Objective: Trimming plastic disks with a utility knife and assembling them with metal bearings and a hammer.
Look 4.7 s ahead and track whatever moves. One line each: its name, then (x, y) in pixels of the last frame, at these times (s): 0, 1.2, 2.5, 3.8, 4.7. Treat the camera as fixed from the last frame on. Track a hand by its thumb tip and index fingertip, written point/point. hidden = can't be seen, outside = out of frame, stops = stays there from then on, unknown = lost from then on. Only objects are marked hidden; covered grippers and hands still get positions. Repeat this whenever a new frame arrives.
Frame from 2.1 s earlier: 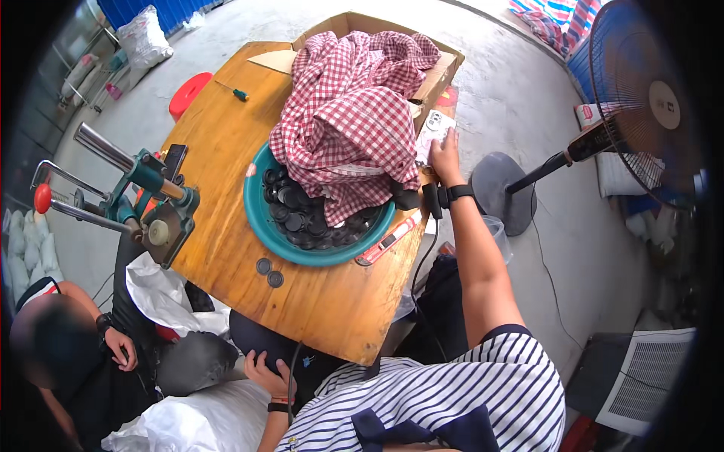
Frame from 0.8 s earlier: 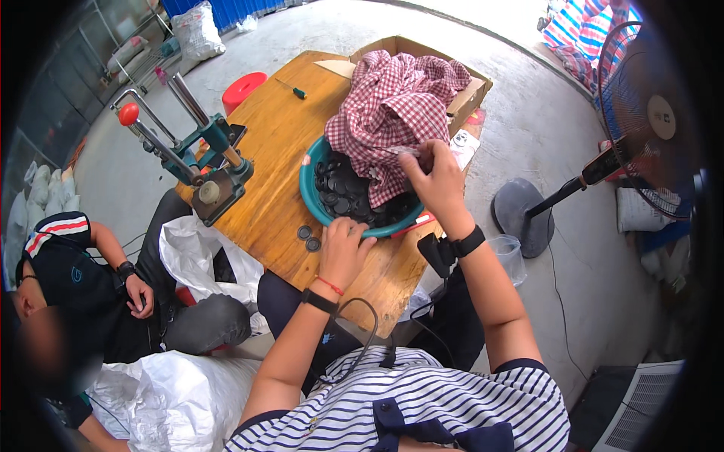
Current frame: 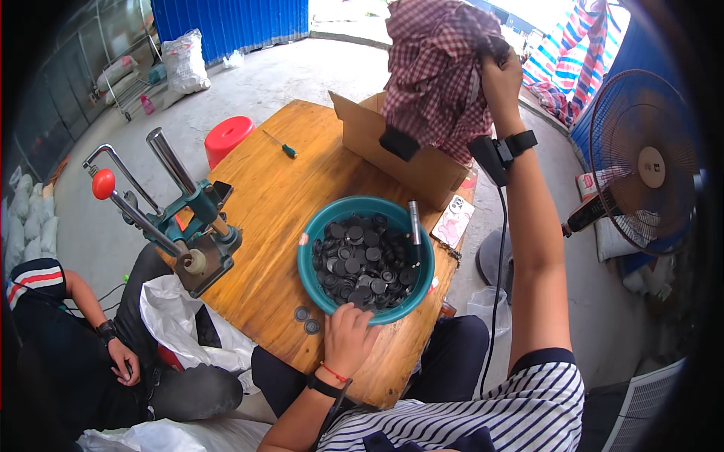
red checkered cloth: (439, 73) (456, 160) stops
teal plastic basin: (365, 259) (367, 266) (345, 234) (345, 207) (363, 214)
metal rod tool: (414, 223) (475, 198) (427, 221) stops
red utility knife: (419, 297) (419, 297) (400, 307) (430, 272) (441, 256)
left hand: (377, 329)/(371, 316) (375, 332)/(369, 320) (322, 291)/(300, 279) (315, 244)/(309, 236) (376, 341)/(351, 304)
right hand: (477, 51)/(481, 46) (483, 212)/(474, 212) (410, 284)/(408, 276) (370, 313)/(376, 300) (431, 277)/(434, 265)

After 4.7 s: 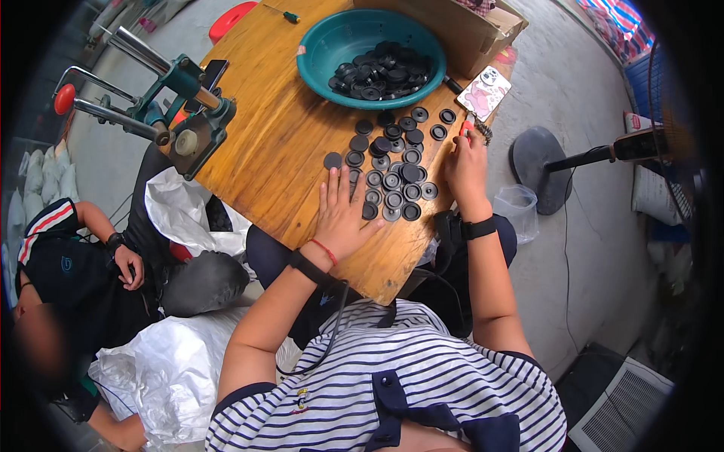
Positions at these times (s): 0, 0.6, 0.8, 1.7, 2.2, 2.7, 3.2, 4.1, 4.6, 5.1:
red utility knife: (467, 130) (461, 136) (474, 159) (412, 329) (412, 327) (460, 165) (454, 134) (454, 134) (458, 128) (455, 139)
black plastic disk: hidden (365, 157) (358, 159) (385, 313) (384, 310) (386, 304) (352, 230) (376, 230) hidden hidden
left hand: (381, 221)/(356, 174) (362, 160)/(356, 145) (360, 167)/(360, 160) (386, 309)/(379, 324) (385, 304)/(381, 319) (389, 310)/(392, 306) (363, 230)/(351, 208) (371, 241)/(371, 220) (375, 218)/(374, 198) (358, 201)/(355, 183)
right hand: (454, 154)/(458, 140) (457, 148)/(473, 135) (461, 167)/(468, 159) (392, 329)/(401, 302) (395, 328)/(403, 304) (450, 173)/(456, 162) (409, 186)/(424, 160) (380, 210)/(380, 189) (436, 161)/(442, 145) (457, 164)/(462, 139)

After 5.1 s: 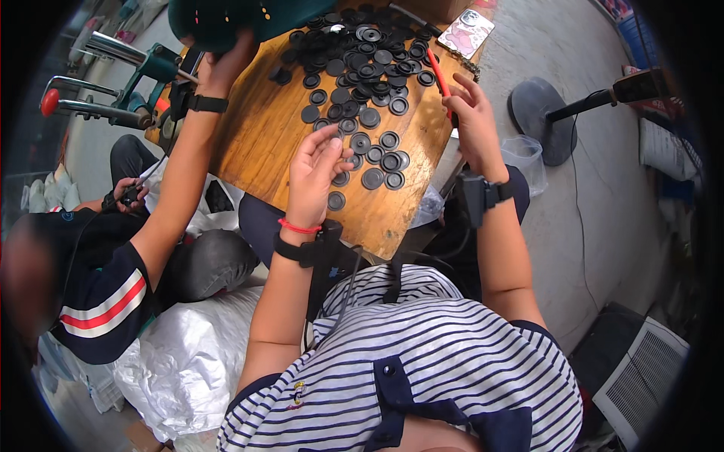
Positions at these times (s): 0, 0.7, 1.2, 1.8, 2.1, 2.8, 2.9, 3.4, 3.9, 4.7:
red utility knife: (439, 77) (418, 236) (411, 273) (423, 226) (421, 276) (430, 271) (420, 276) (418, 248) (418, 279) (430, 36)
black plastic disk: hidden (384, 247) (374, 255) (390, 286) (378, 268) (378, 270) (375, 270) (385, 293) (381, 281) (319, 209)
left hand: (342, 147)/(338, 131) (379, 255)/(375, 226) (371, 253)/(370, 234) (380, 269)/(381, 256) (375, 264)/(376, 251) (376, 269)/(380, 256) (374, 266)/(377, 253) (384, 286)/(392, 271) (380, 279)/(388, 264) (323, 207)/(317, 197)
right hand: (446, 102)/(448, 79) (393, 256)/(390, 238) (408, 281)/(412, 252) (416, 257)/(425, 235) (417, 285)/(424, 257) (422, 276)/(428, 253) (416, 285)/(424, 258) (412, 272)/(423, 249) (414, 289)/(420, 263) (432, 41)/(442, 28)

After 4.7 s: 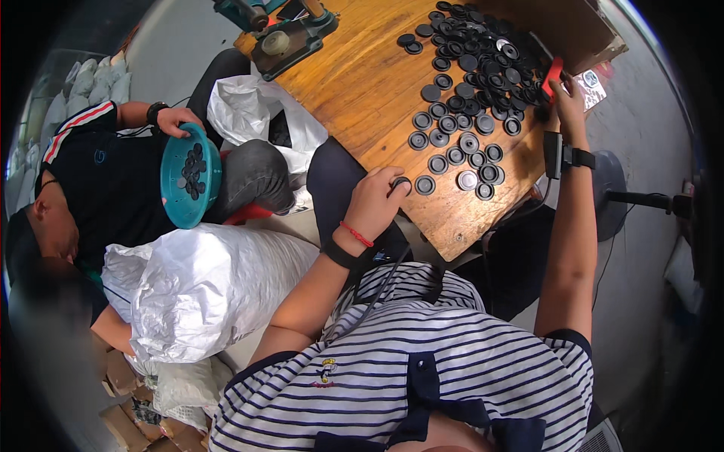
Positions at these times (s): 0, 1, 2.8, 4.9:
black plastic disk: (484, 191) (484, 191) (484, 191) (490, 218)
left hand: (406, 187)/(401, 175) (329, 161)/(328, 152) (306, 178)/(319, 148) (478, 220)/(492, 207)
right hand: (551, 81)/(561, 74) (403, 259)/(399, 252) (413, 254)/(409, 248) (582, 404)/(555, 381)

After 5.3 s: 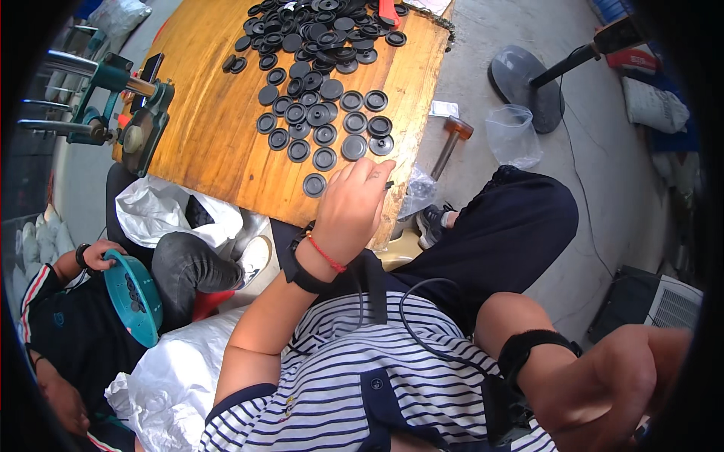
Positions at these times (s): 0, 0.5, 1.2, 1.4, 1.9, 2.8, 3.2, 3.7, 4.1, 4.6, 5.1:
red utility knife: (388, 11) (388, 11) outside (423, 148) (402, 265) (415, 268) (405, 263) (426, 62) (419, 60) stops
black plastic disk: (389, 184) (366, 193) (331, 206) (344, 217) (373, 248) (370, 263) (361, 253) (347, 212) (322, 193) stops
black plastic disk: (315, 185) (315, 185) (315, 185) (315, 185) (315, 185) (315, 185) (315, 185) (315, 185) (328, 154) (339, 173) (335, 168)
black plastic disk: (354, 147) (354, 147) (354, 147) (354, 147) (354, 147) (354, 147) (354, 147) (354, 147) (350, 147) (350, 157) (358, 185)
left hand: (385, 193)/(393, 168) (359, 193)/(358, 182) (313, 197)/(318, 208) (333, 212)/(336, 209) (368, 244)/(368, 256) (370, 260)/(367, 275) (369, 262)/(367, 274) (357, 222)/(350, 208) (339, 189)/(333, 171) (359, 218)/(350, 180) (379, 210)/(370, 178)

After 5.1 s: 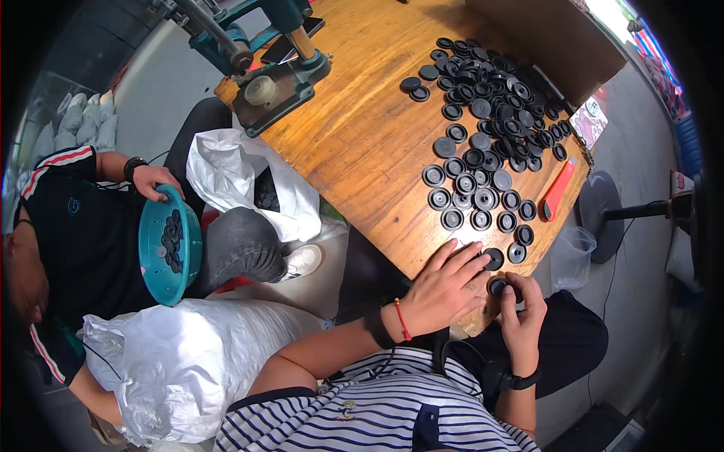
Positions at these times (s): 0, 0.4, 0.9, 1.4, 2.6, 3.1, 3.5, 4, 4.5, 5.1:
black plastic disk: (469, 253) (471, 248) (453, 221) (428, 214) (428, 214) (428, 214) hidden hidden hidden hidden
black plastic disk: (498, 287) (467, 284) stops
black plastic disk: (516, 252) (515, 254) (480, 287) stops
black plastic disk: (445, 147) (445, 147) (445, 147) (445, 147) (414, 137) (436, 182) (452, 187) (451, 201) (455, 213) (455, 213)
black plastic disk: hidden hidden (479, 218) (479, 218) (479, 218) (479, 218) (479, 218) (502, 218) (477, 225) (477, 225)
black plastic disk: hidden hidden hidden (459, 181) (448, 221) (448, 221) (455, 221) (483, 172) stops
black plastic disk: hidden hidden hidden hidden (519, 212) (519, 212) (514, 213) (521, 179) stops
black plastic disk: hidden hidden hidden hidden (533, 203) (503, 249) (503, 249) (503, 249) (491, 245) (486, 242)
left hand: (482, 302)/(486, 271) (469, 282)/(474, 251) (437, 236)/(454, 211) (453, 194)/(465, 166) (410, 161)/(404, 152) (435, 184)/(428, 166) (450, 236)/(457, 227) (457, 248)/(465, 202) (448, 303)/(458, 239) (474, 285)/(462, 235)
right hand: (507, 289)/(508, 279) (517, 271)/(519, 260) (484, 247)/(503, 200) (490, 171)/(493, 136) (535, 228)/(536, 209) (516, 269)/(524, 239) (521, 226)/(520, 210) (517, 247)/(516, 217) (472, 294)/(505, 244) (474, 270)/(469, 270)

